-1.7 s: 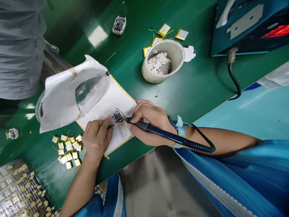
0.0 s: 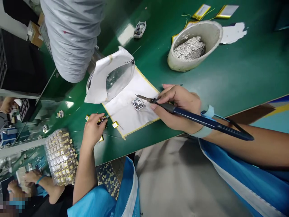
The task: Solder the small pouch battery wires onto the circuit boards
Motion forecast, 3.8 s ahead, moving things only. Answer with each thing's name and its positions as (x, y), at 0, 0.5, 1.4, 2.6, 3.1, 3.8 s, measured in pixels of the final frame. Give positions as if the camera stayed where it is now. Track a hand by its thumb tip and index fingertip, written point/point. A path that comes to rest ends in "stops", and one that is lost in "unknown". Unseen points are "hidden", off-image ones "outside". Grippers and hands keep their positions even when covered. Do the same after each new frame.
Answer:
dark blue soldering iron: (192, 116) (189, 115) (184, 112) (182, 115) stops
black tweezers: (101, 121) (115, 111) (113, 108) (115, 108) stops
small yellow-edged pouch battery: (103, 119) (125, 111) (129, 107) stops
left hand: (105, 119)/(104, 114) (123, 109)/(120, 107) (126, 104)/(121, 102) (129, 104)/(125, 103) stops

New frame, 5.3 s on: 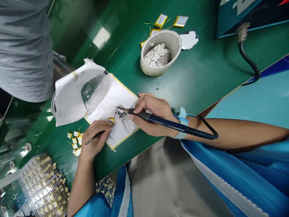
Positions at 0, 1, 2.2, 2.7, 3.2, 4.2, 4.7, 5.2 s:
dark blue soldering iron: (164, 122) (162, 123) (164, 123) (160, 122) (159, 119) (264, 116) (172, 136) (169, 130)
black tweezers: (96, 136) (95, 118) hidden hidden hidden hidden (110, 152) (105, 146)
circuit board in white casing: (121, 113) (121, 113) (56, 135) (35, 134) stops
thin solder wire: (66, 147) (66, 147) (66, 147) (66, 147) (66, 147) (66, 147) (63, 158) (60, 166)
left hand: (109, 129)/(111, 129) (110, 112)/(106, 113) (62, 136)/(54, 132) unknown
right hand: (128, 115)/(137, 115) (129, 116)/(136, 116) (130, 113)/(138, 114) (128, 110)/(134, 112) (131, 110)/(136, 109) (193, 88)/(215, 85) (137, 125)/(141, 120) (130, 122)/(137, 118)

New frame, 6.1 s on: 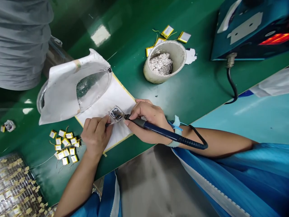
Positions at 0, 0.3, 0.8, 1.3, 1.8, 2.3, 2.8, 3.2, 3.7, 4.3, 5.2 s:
dark blue soldering iron: (160, 131) (160, 130) (159, 131) (167, 133) (170, 132) (167, 130) (163, 130) (161, 131) (161, 131) (162, 131) (165, 130)
black tweezers: (108, 125) (108, 125) (109, 124) (82, 142) (84, 133) (83, 127) (92, 125) (93, 123) (92, 124) (92, 125) (81, 135)
small yellow-edged pouch battery: (92, 138) (92, 138) (92, 138) (92, 138) (101, 127) (108, 120) stops
thin solder wire: (49, 159) (49, 160) (49, 160) (41, 155) stops
left hand: (109, 120)/(110, 117) (109, 120)/(111, 117) (108, 120)/(110, 117) (91, 138)/(90, 132) (97, 125)/(93, 125) (90, 123)/(90, 112) (106, 117)/(104, 116) (107, 116)/(106, 115) (107, 115)/(106, 114) (107, 116)/(107, 115) (95, 121)/(92, 121)
right hand: (126, 120)/(135, 121) (126, 120)/(134, 121) (126, 121)/(134, 122) (128, 122)/(138, 122) (131, 118)/(141, 119) (129, 118)/(138, 118) (128, 119)/(135, 120) (128, 120)/(134, 121) (128, 120)/(134, 121) stops

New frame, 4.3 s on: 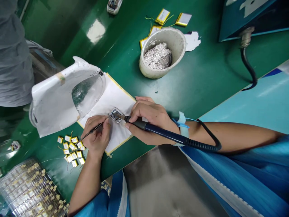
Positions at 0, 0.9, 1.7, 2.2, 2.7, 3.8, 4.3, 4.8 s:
dark blue soldering iron: (163, 133) (166, 131) (166, 131) (165, 131) (165, 131) (168, 131) (168, 131) (200, 99)
black tweezers: (93, 130) (83, 142) (95, 134) (84, 141) (92, 135) (100, 141) hidden hidden
circuit board in white casing: (116, 115) (116, 115) (116, 115) (116, 115) (116, 115) (116, 115) (117, 124) (46, 130)
left hand: (107, 119)/(106, 119) (96, 126)/(92, 126) (106, 122)/(104, 121) (98, 124)/(93, 125) (103, 122)/(100, 122) (110, 124)/(111, 122) (116, 132)/(112, 125) (46, 134)/(37, 129)
right hand: (127, 123)/(134, 124) (127, 122)/(135, 122) (127, 121)/(135, 121) (127, 122)/(134, 122) (126, 122)/(134, 122) (127, 120)/(136, 121) (127, 118)/(135, 117) (130, 73)/(140, 66)

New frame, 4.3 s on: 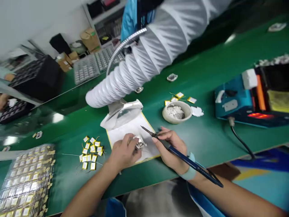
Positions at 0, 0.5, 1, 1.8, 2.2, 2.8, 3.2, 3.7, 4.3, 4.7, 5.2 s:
dark blue soldering iron: (182, 156) (200, 136) (177, 140) (153, 145) (167, 160) (222, 153) (190, 158) (185, 154) (194, 150) (179, 154) (177, 154)
black tweezers: hidden hidden hidden (116, 179) (111, 180) (118, 165) (116, 172) (117, 170) (133, 146) stops
circuit board in white casing: (139, 142) (86, 125) (83, 113) stops
circuit board in white casing: (139, 90) (139, 90) hidden hidden (139, 138) stops
thin solder wire: (72, 155) (72, 155) (72, 155) (72, 154) (74, 153) (77, 151) (76, 153) (77, 157) (87, 144) (89, 140) (90, 141)
left hand: (137, 148)/(137, 140) (88, 126)/(85, 121) (92, 137)/(90, 133) (120, 171)/(120, 167) (114, 173)/(114, 166) (119, 164)/(120, 159) (114, 168)/(116, 167) (114, 165)/(115, 168) (133, 144)/(136, 141) (131, 143)/(134, 140) (130, 142)/(134, 139)
right hand: (153, 137)/(158, 139) (166, 113)/(171, 112) unknown

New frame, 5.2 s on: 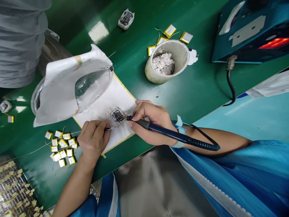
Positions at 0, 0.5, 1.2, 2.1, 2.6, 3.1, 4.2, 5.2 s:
dark blue soldering iron: (164, 131) (165, 132) (169, 133) (170, 131) (173, 129) (169, 130) (168, 129) (166, 134)
black tweezers: (108, 128) (108, 129) (54, 150) (44, 148) (91, 127) (90, 125) (86, 132) (90, 125)
bunch of yellow-edged pouch batteries: (61, 143) (61, 143) (61, 145) (82, 117) stops
thin solder wire: (45, 145) (44, 146) (38, 163) stops
left hand: (107, 125)/(109, 121) (107, 125)/(110, 122) (64, 143)/(58, 139) (58, 136)/(53, 132) (93, 125)/(98, 120) (106, 116)/(103, 115) (106, 124)/(101, 124) (109, 117)/(106, 116)
right hand: (129, 120)/(137, 123) (129, 122)/(137, 125) (131, 122)/(140, 123) (135, 119)/(142, 120) (134, 117)/(142, 117) (131, 117)/(139, 118) (132, 116)/(139, 117) (131, 123)/(138, 124)

